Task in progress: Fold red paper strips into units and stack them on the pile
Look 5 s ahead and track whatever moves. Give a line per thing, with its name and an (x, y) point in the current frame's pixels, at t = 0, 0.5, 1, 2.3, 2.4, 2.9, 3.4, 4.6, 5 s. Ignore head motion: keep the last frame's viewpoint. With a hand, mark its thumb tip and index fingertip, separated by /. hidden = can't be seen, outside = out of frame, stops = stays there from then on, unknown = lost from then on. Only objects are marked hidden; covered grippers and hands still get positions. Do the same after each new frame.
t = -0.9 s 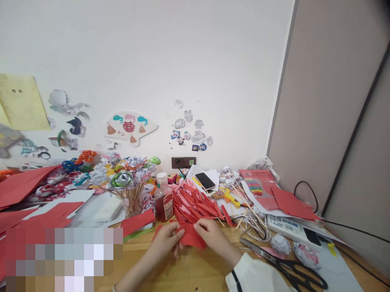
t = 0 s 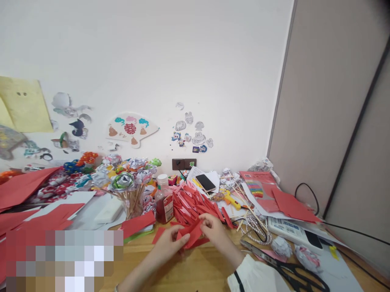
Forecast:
red paper piece for folding: (192, 234) (185, 251) (183, 249) (183, 256) (183, 257) (182, 256) (184, 256) (187, 259) (187, 262)
left hand: (191, 235)/(189, 236) (192, 236)/(190, 238) (190, 233)/(190, 236) (192, 234)/(182, 243) (193, 235)/(182, 243) (190, 234)/(181, 241) (193, 235)/(189, 236) (192, 239)/(189, 240) (190, 237)/(187, 246)
right hand: (201, 227)/(197, 221) (196, 226)/(190, 225) (196, 228)/(192, 228) (191, 238)/(197, 247) (191, 237)/(197, 247) (191, 238)/(196, 246) (191, 236)/(196, 246) (193, 238)/(198, 247) (193, 240)/(198, 249)

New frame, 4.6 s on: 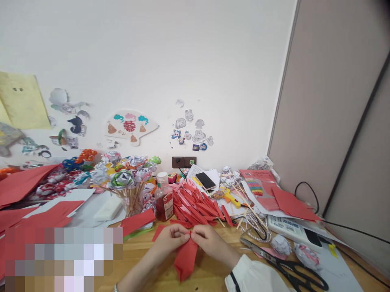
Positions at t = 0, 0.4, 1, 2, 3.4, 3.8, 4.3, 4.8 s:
red paper piece for folding: (186, 256) (187, 259) (188, 260) (193, 261) (189, 230) (189, 233) (190, 233) (190, 237)
left hand: (191, 236)/(189, 237) (190, 235)/(187, 243) (192, 240)/(187, 243) (195, 242)/(188, 249) (184, 222)/(187, 222) (187, 226)/(187, 225) (188, 226)/(187, 227) (190, 231)/(189, 232)
right hand: (193, 235)/(198, 244) (193, 237)/(198, 246) (193, 239)/(198, 247) (191, 237)/(194, 245) (198, 223)/(192, 220) (196, 225)/(191, 223) (194, 226)/(192, 225) (194, 230)/(192, 229)

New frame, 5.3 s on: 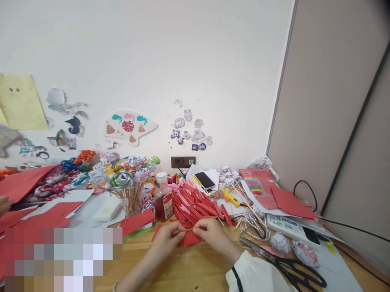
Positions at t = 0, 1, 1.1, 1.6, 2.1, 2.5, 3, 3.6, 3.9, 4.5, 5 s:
red paper piece for folding: (189, 238) (189, 242) (189, 242) (187, 242) (186, 247) (185, 248) (184, 246) (185, 243) (186, 242) stops
left hand: (188, 232)/(185, 238) (194, 239)/(194, 241) (193, 236)/(193, 240) (191, 233)/(191, 240) (190, 231)/(184, 244) (190, 235)/(186, 245) (191, 228)/(188, 241) (191, 231)/(190, 238) (191, 231)/(191, 237) (189, 235)/(191, 237) (190, 234)/(193, 237)

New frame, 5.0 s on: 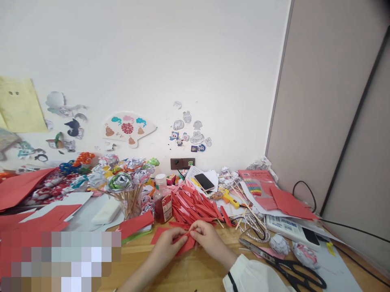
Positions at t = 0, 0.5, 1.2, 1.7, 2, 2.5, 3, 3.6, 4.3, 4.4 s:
red paper piece for folding: (186, 243) (187, 242) (187, 242) (186, 242) (187, 242) (189, 237) (181, 228) (187, 227) stops
left hand: (189, 236)/(192, 239) (189, 235)/(187, 244) (188, 235)/(186, 246) (189, 234)/(181, 248) (187, 234)/(184, 249) (188, 236)/(188, 238) (188, 232)/(185, 234) (181, 222)/(178, 225) stops
right hand: (190, 232)/(191, 233) (190, 230)/(191, 232) (189, 232)/(190, 236) (191, 231)/(192, 236) (193, 228)/(196, 234) (194, 225)/(195, 231) (189, 232)/(189, 229) (193, 229)/(194, 228) (195, 223)/(193, 222) (196, 224)/(193, 224)

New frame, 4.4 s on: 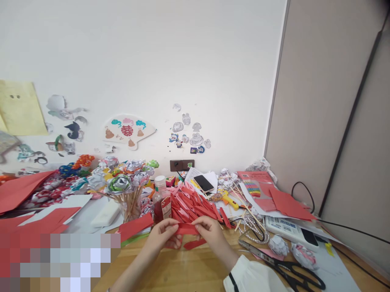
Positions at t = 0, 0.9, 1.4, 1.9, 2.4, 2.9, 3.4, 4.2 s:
red paper piece for folding: (186, 230) (187, 234) (187, 236) (187, 236) (188, 235) (190, 238) (188, 242) (186, 234)
left hand: (180, 224)/(179, 226) (188, 231)/(186, 235) (187, 231)/(185, 235) (187, 231)/(183, 237) (188, 232)/(185, 235) (189, 239)/(187, 237) (190, 236)/(186, 238) (185, 228)/(182, 233)
right hand: (195, 226)/(192, 226) (189, 232)/(188, 236) (190, 231)/(189, 237) (189, 232)/(190, 237) (192, 229)/(191, 237) (194, 228)/(193, 239) (188, 240)/(188, 239) (190, 233)/(189, 232)

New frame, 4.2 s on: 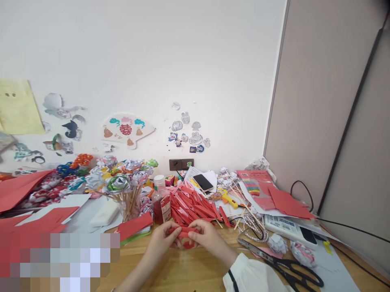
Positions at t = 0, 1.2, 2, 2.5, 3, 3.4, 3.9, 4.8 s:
red paper piece for folding: (185, 233) (186, 234) (181, 227) (182, 228) (182, 229) (199, 217) (205, 220) (203, 220)
left hand: (185, 227)/(181, 232) (187, 234)/(184, 231) (175, 220)/(175, 218) (177, 220)/(173, 221) (179, 222)/(174, 227) (165, 217)/(166, 218) (137, 227)/(140, 229) (135, 231)/(140, 232)
right hand: (190, 232)/(188, 231) (186, 238)/(187, 243) (188, 231)/(193, 242) (189, 232)/(195, 245) (189, 232)/(190, 242) (202, 217)/(201, 226) (208, 217)/(209, 226) (207, 219)/(208, 228)

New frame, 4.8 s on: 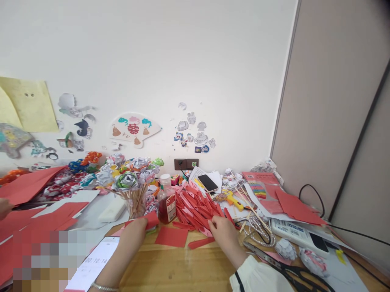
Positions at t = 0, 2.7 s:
right hand: (212, 219)/(213, 228) (205, 229)/(207, 235)

